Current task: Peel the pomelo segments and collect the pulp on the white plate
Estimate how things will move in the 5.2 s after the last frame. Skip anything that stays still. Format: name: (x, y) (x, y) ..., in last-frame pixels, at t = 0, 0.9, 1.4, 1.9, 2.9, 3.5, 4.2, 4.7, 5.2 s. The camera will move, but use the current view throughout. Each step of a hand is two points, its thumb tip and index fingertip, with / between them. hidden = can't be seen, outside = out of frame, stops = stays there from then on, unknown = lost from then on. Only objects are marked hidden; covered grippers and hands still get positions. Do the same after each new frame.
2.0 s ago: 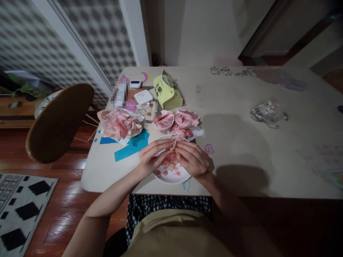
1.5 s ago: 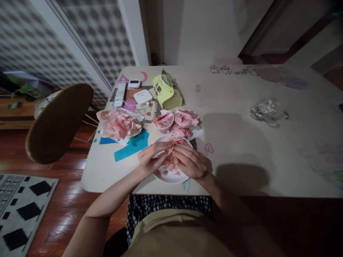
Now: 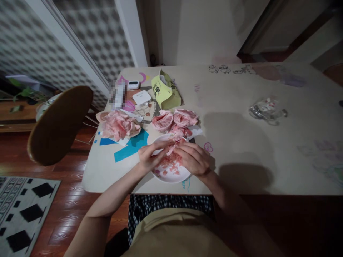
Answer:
pink pomelo segment: (175, 146) (174, 145) (176, 146) (185, 149) stops
pale pomelo membrane scrap: (171, 148) (170, 144) (165, 138) (175, 135) (178, 133) hidden hidden hidden hidden
right hand: (180, 153)/(172, 150) (177, 153)/(169, 150) (176, 151)/(170, 150) (185, 131)/(179, 130) (185, 132)/(177, 130) (172, 150)/(167, 148) (173, 152)/(168, 152) (173, 154)/(169, 155) (171, 159)/(170, 158)

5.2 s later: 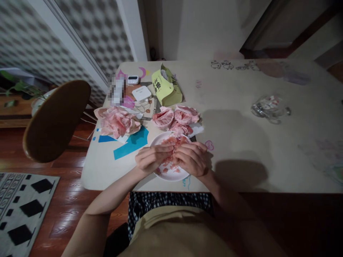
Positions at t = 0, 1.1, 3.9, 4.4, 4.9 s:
left hand: (166, 156)/(170, 159) (167, 162)/(169, 160) (166, 159)/(172, 157) (169, 162)/(174, 157) (175, 150)/(175, 136)
right hand: (172, 157)/(171, 157) (176, 151)/(174, 152) (179, 148)/(178, 151) (184, 144)/(183, 146) (189, 136)/(187, 138)

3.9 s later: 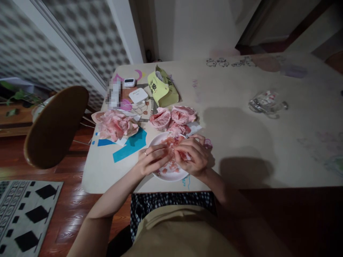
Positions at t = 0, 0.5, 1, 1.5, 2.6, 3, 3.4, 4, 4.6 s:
left hand: (164, 160)/(170, 157) (168, 162)/(172, 157) (173, 150)/(172, 136) (169, 144)/(172, 140) (159, 139)/(166, 132) (160, 138)/(165, 133) (161, 139)/(162, 135) (164, 149)/(170, 145) (175, 133)/(177, 130)
right hand: (176, 148)/(175, 151) (180, 143)/(179, 146) (186, 136)/(184, 138) (189, 130)/(188, 133) (190, 130)/(184, 128) (187, 152)/(185, 146) (191, 154)/(185, 150) (195, 143)/(192, 141) (190, 136)/(189, 138)

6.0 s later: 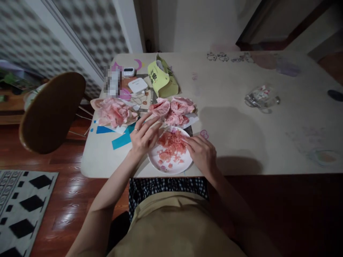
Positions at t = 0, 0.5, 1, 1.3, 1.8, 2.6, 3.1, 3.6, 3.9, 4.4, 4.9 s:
left hand: (156, 130)/(163, 125) (151, 142)/(156, 138) (152, 148)/(158, 142) stops
right hand: (186, 142)/(182, 140) (189, 144)/(185, 140) (172, 151)/(166, 152) (171, 153)/(167, 152) (172, 154)/(167, 154) (180, 128)/(176, 128) (179, 113)/(176, 116) (178, 116)/(177, 118) (178, 114)/(175, 117) (178, 114)/(175, 117) (181, 119)/(176, 118)

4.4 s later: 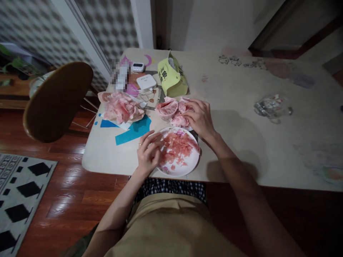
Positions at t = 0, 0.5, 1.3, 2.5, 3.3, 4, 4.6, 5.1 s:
pink pomelo segment: (194, 145) (194, 145) (193, 145) (182, 126) (184, 128) stops
left hand: (157, 147)/(164, 145) (157, 147)/(164, 144) (157, 146)/(163, 143) (173, 130)/(179, 123) (176, 133)/(182, 125) (173, 133)/(182, 126) (172, 134)/(182, 126) (170, 136)/(179, 128)
right hand: (186, 115)/(182, 118) (188, 120)/(183, 119) (195, 146)/(188, 140) (183, 131)/(179, 131) (185, 136)/(181, 135) (184, 133)/(179, 134) (183, 136)/(176, 135) (182, 138)/(176, 138)

